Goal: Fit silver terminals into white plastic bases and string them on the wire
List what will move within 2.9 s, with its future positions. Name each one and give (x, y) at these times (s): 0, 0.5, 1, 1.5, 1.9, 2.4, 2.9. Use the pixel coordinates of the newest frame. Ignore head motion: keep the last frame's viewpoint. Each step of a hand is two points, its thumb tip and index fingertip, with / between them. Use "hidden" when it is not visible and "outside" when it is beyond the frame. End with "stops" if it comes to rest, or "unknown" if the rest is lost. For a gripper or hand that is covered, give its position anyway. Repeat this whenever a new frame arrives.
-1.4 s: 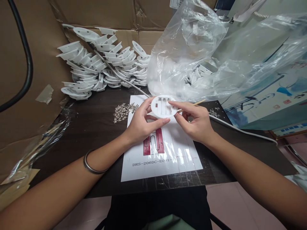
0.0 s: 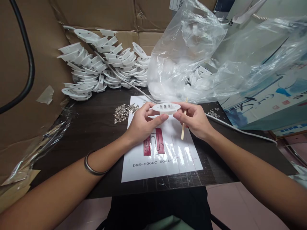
round white plastic base: (166, 108) (166, 108) (166, 108) (126, 51) (122, 18) (124, 72) (133, 75)
thin wooden stick: (185, 118) (184, 118) (182, 116) (179, 118) (183, 113) (190, 108) (185, 110)
left hand: (168, 115)/(161, 111) (167, 119)/(164, 104) (162, 111)/(165, 98) (124, 52)/(121, 54) (118, 23)/(115, 16) (130, 42)/(123, 35) (139, 79)/(136, 72)
right hand: (170, 113)/(165, 108) (168, 118)/(166, 104) (169, 120)/(167, 100) (168, 113)/(163, 109) (169, 113)/(164, 111) (173, 106)/(171, 110) (171, 111)/(169, 115)

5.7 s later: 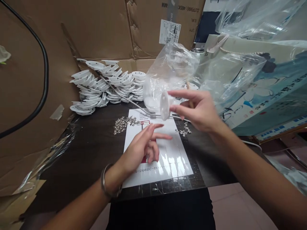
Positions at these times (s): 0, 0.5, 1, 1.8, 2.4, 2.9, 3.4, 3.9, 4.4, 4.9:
round white plastic base: hidden (133, 104) (120, 104) (144, 115) (149, 123) (150, 121) (151, 118) (158, 130) (155, 131) (153, 131)
thin wooden stick: hidden hidden hidden (174, 111) (174, 112) (175, 112) (178, 110) (170, 116) (171, 115) (168, 116)
small silver terminal: hidden hidden (137, 120) (157, 115) (157, 116) (159, 114) (161, 112) (153, 121) (155, 119) (152, 122)
left hand: (155, 125)/(166, 130) (131, 102)/(128, 107) (117, 101)/(115, 107) (143, 112)/(140, 112) (153, 121)/(149, 115) (158, 129)/(152, 115) (157, 127)/(153, 114) (158, 127)/(158, 129) (159, 128)/(157, 123) (157, 125)/(159, 123)

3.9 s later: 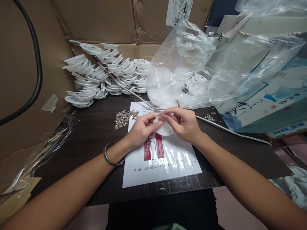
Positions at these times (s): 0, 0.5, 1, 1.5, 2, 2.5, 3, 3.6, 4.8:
round white plastic base: (165, 125) (161, 126) (160, 126) (160, 125) (159, 124) (155, 124) (156, 126) (157, 127) (159, 130)
thin wooden stick: (180, 110) (181, 108) (177, 109) (178, 108) (183, 109) (178, 115) (171, 123) (170, 123) (181, 114)
small silver terminal: (160, 114) (162, 112) (159, 117) (160, 116) (159, 116) (158, 118) (160, 118) (158, 119) (164, 126)
left hand: (165, 122)/(165, 123) (166, 123)/(163, 117) (163, 120)/(165, 117) (164, 122)/(167, 115) (161, 118)/(164, 115) (158, 115)/(159, 118) (160, 117)/(161, 119) (162, 121)/(163, 119) (162, 121)/(164, 122)
right hand: (164, 116)/(161, 118) (164, 112)/(163, 114) (160, 116)/(161, 119) (163, 116)/(162, 118) (165, 113)/(167, 111) (169, 117)/(172, 101) (162, 119)/(160, 119) (161, 119)/(161, 120) (172, 104)/(175, 96)

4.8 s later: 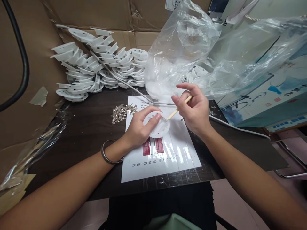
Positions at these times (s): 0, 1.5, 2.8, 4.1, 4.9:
round white plastic base: (157, 125) (158, 127) (157, 122) (152, 118) (153, 120)
thin wooden stick: (181, 107) (175, 106) (176, 103) (175, 114) (163, 118)
small silver terminal: (163, 119) hidden (158, 114) hidden hidden
left hand: (161, 114)/(163, 116) (164, 120)/(167, 119) (156, 108)/(162, 115) (153, 108)/(156, 111) (153, 111)/(157, 118)
right hand: (171, 96)/(175, 88) (162, 110)/(174, 109) (164, 104)/(174, 106) (158, 112)/(158, 115) (156, 115)/(157, 120)

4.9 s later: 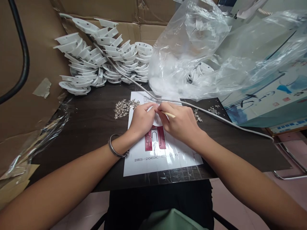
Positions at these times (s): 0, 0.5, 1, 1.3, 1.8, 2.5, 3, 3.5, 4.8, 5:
thin wooden stick: (167, 114) (185, 101) (178, 94) (179, 94) (182, 92) (176, 96) (178, 94) (180, 93) (192, 106) (190, 107)
left hand: (157, 107)/(160, 114) (158, 105)/(160, 109) (161, 107)/(165, 110) (161, 106)/(166, 110) (167, 113)/(168, 110) (168, 113)/(169, 110) (164, 108)/(168, 110) (159, 101)/(159, 118) (159, 105)/(162, 108) (159, 105)/(162, 108)
right hand: (160, 111)/(161, 116) (175, 97)/(172, 92) (176, 93)/(178, 88) (175, 95)/(180, 89) (177, 95)/(182, 89) (172, 96)/(177, 93) (173, 96)/(179, 93) (176, 95)/(183, 91) (185, 115)/(185, 117) (186, 118)/(186, 118)

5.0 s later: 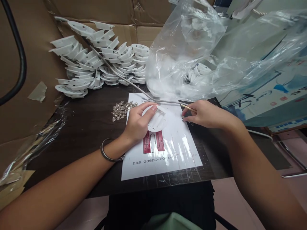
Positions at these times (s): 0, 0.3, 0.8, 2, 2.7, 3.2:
thin wooden stick: (188, 108) (184, 108) (190, 102) (180, 106) stops
small silver terminal: (183, 118) (173, 116) (167, 104) (163, 110) (163, 111) (161, 113)
left hand: (156, 107)/(160, 110) (152, 104)/(158, 108) (153, 105)/(158, 109) (155, 105)/(159, 106) (157, 107)/(161, 107) (162, 109)/(161, 109)
right hand: (185, 119)/(184, 119) (173, 115)/(174, 118) (168, 107)/(165, 102) (166, 110)/(165, 113) (166, 111)/(169, 115) (163, 113)/(166, 114)

